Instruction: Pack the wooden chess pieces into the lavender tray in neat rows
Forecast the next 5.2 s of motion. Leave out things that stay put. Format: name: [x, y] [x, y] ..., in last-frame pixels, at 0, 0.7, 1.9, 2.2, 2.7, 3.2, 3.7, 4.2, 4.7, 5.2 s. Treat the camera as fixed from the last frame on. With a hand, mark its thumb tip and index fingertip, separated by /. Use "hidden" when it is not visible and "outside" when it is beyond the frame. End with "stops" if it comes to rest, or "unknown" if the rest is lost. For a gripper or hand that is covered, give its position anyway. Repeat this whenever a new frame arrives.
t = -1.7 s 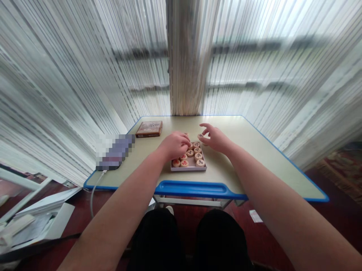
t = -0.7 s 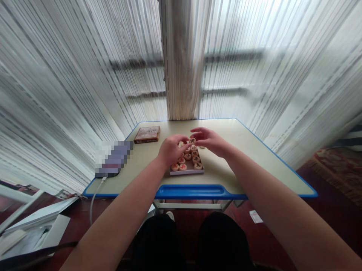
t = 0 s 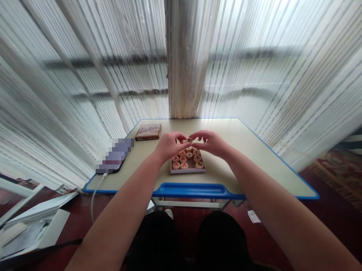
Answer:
round wooden chess piece: [189, 140] [189, 152] stops
round wooden chess piece: hidden hidden hidden hidden hidden hidden hidden hidden [202, 144] [191, 158]
left hand: [192, 143]/[186, 140] [174, 128]/[175, 135] [168, 129]/[170, 135] [169, 130]/[170, 136] [170, 130]/[171, 136] [172, 130]/[173, 136] [171, 130]/[172, 136] [170, 130]/[171, 136] [171, 132]/[171, 138] [172, 131]/[171, 139]
right hand: [192, 144]/[189, 139] [193, 151]/[188, 150] [190, 154]/[187, 154] [189, 154]/[188, 154] [187, 150]/[185, 151] [184, 151]/[183, 152] [190, 151]/[188, 152] [201, 139]/[198, 138] [201, 144]/[198, 141] [191, 159]/[187, 156]

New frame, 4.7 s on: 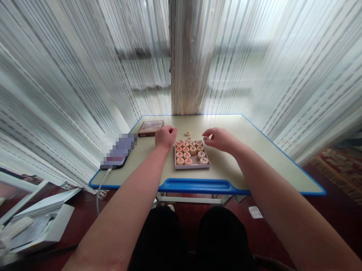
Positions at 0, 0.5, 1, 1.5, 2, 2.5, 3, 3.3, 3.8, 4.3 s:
round wooden chess piece: [206, 140] [195, 154] [195, 157] stops
left hand: [175, 128]/[174, 134] [175, 127]/[175, 135] [176, 128]/[176, 135] [177, 128]/[176, 135] [177, 128]/[176, 135] [177, 128]/[176, 135] [177, 128]/[176, 135] [178, 128]/[176, 135] [179, 129]/[177, 136] [187, 126]/[192, 134]
right hand: [205, 141]/[202, 138] [195, 155]/[192, 152] [195, 156]/[191, 153] [197, 157]/[194, 163] [199, 157]/[195, 167] [199, 157]/[195, 165] [198, 152]/[194, 157] [197, 157]/[195, 165] [195, 150]/[192, 153] [201, 137]/[197, 137]

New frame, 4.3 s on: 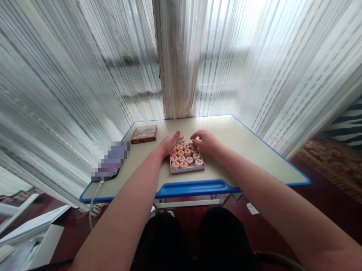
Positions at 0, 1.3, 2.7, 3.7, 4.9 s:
round wooden chess piece: hidden [199, 140] [188, 158] stops
left hand: [180, 130]/[185, 138] [178, 129]/[184, 142] [180, 129]/[183, 142] [183, 134]/[181, 141] [175, 135]/[175, 143]
right hand: [194, 140]/[190, 140] [199, 140]/[196, 139] [192, 162]/[183, 156] [191, 150]/[186, 151] [185, 145]/[181, 148]

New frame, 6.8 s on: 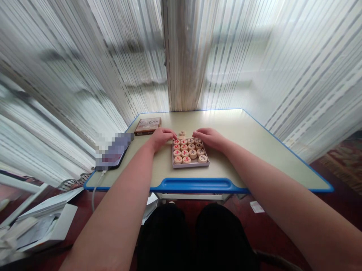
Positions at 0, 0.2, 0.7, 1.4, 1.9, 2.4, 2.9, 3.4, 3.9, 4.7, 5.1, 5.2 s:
round wooden chess piece: hidden hidden [182, 136] [167, 128] [189, 131] [190, 131] [195, 132] [194, 135] [194, 141] [195, 159] stops
left hand: [173, 138]/[177, 139] [173, 138]/[177, 139] [183, 128]/[184, 138] [174, 129]/[173, 128] [190, 127]/[190, 129] [189, 127]/[189, 129] [180, 140]/[184, 135] stops
right hand: [193, 133]/[192, 138] [193, 133]/[192, 139] [193, 134]/[193, 140] [194, 132]/[194, 138] [190, 135]/[190, 130] [190, 135]/[189, 129] [195, 134]/[197, 132] [193, 136]/[195, 135] [193, 143]/[195, 141] [198, 163]/[197, 157] stops

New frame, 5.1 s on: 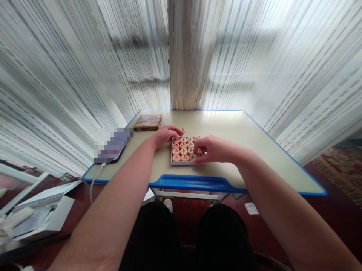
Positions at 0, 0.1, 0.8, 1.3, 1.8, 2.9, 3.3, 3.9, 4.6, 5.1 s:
round wooden chess piece: [183, 130] [183, 130] [183, 130] [183, 130] [183, 130] [181, 129] [175, 128] hidden hidden [191, 155]
left hand: [178, 137]/[183, 135] [178, 137]/[183, 135] [177, 137]/[182, 135] [175, 137]/[182, 135] [175, 137]/[182, 135] [182, 119]/[185, 131] [175, 117]/[179, 130] [173, 126]/[172, 131] [171, 126]/[170, 124] [195, 160]/[197, 153]
right hand: [195, 162]/[196, 155] [195, 162]/[195, 156] [201, 155]/[195, 158] [199, 157]/[194, 162] [199, 159]/[191, 163] [196, 135]/[195, 138] [197, 138]/[195, 138] [200, 143]/[197, 143] [204, 145]/[198, 147] [210, 131]/[204, 134]

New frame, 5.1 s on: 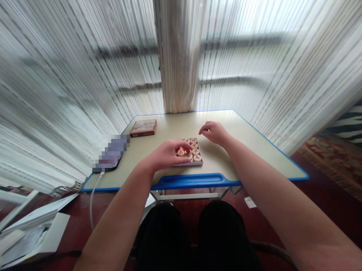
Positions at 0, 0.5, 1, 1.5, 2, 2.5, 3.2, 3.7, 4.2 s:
left hand: [192, 160]/[193, 153] [192, 161]/[194, 161] [192, 159]/[191, 159] [191, 157]/[192, 160] [191, 158]/[190, 159] [175, 139]/[175, 140] [178, 156]/[175, 132] [179, 158]/[172, 129] [180, 160]/[171, 129]
right hand: [204, 131]/[198, 134] [203, 132]/[197, 135] [201, 132]/[196, 136] [200, 134]/[195, 137] [200, 134]/[196, 137] [196, 138]/[192, 134] [200, 164]/[188, 133] [197, 158]/[188, 130] [200, 158]/[195, 129]

